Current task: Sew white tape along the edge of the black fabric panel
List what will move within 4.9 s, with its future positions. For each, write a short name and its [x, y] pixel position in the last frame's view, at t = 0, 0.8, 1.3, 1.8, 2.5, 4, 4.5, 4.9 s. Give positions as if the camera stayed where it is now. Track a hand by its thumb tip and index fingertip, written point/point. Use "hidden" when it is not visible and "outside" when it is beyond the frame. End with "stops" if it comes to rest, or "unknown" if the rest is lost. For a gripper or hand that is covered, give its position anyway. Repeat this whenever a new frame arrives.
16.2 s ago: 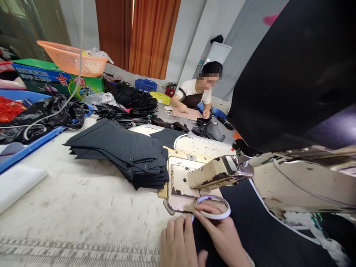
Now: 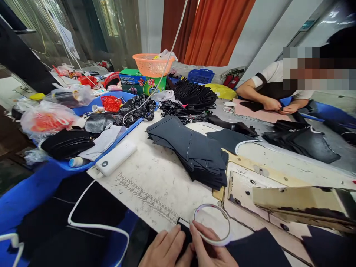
roll of white tape: hidden [207, 221] hidden hidden [277, 251] [263, 235] [282, 240] [279, 238]
black fabric panel: [239, 254] [242, 264] outside outside outside outside outside outside
left hand: [187, 253]/[191, 244] [183, 250]/[189, 239] outside/[190, 242] outside/[200, 235] [205, 259]/[215, 240] outside/[248, 255] outside/[247, 265] outside/[249, 260]

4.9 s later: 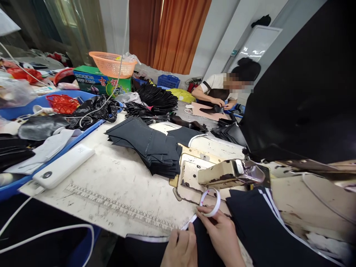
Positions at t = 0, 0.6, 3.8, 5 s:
roll of white tape: [210, 202] [216, 202] [230, 235] hidden
black fabric panel: [197, 248] [203, 246] [242, 208] [242, 208]
black fabric panel: hidden hidden [163, 224] [170, 226]
left hand: [190, 240]/[193, 226] [202, 241]/[201, 224] [210, 239]/[204, 230] [155, 243]/[156, 219]
right hand: [198, 210]/[195, 208] [203, 207]/[202, 205] unknown

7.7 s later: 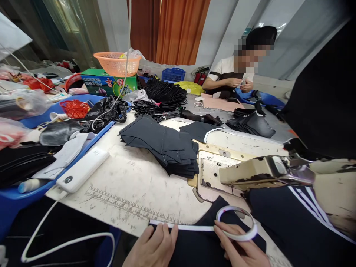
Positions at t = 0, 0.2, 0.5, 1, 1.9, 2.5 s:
roll of white tape: hidden hidden [224, 210] [221, 206] [221, 190] [218, 191]
black fabric panel: [198, 245] [198, 245] [198, 243] [203, 244] [214, 244] [219, 244]
left hand: [167, 242]/[176, 228] [170, 244]/[177, 229] [175, 243]/[181, 229] [187, 243]/[189, 228] [207, 237]/[207, 224] [214, 232]/[209, 216]

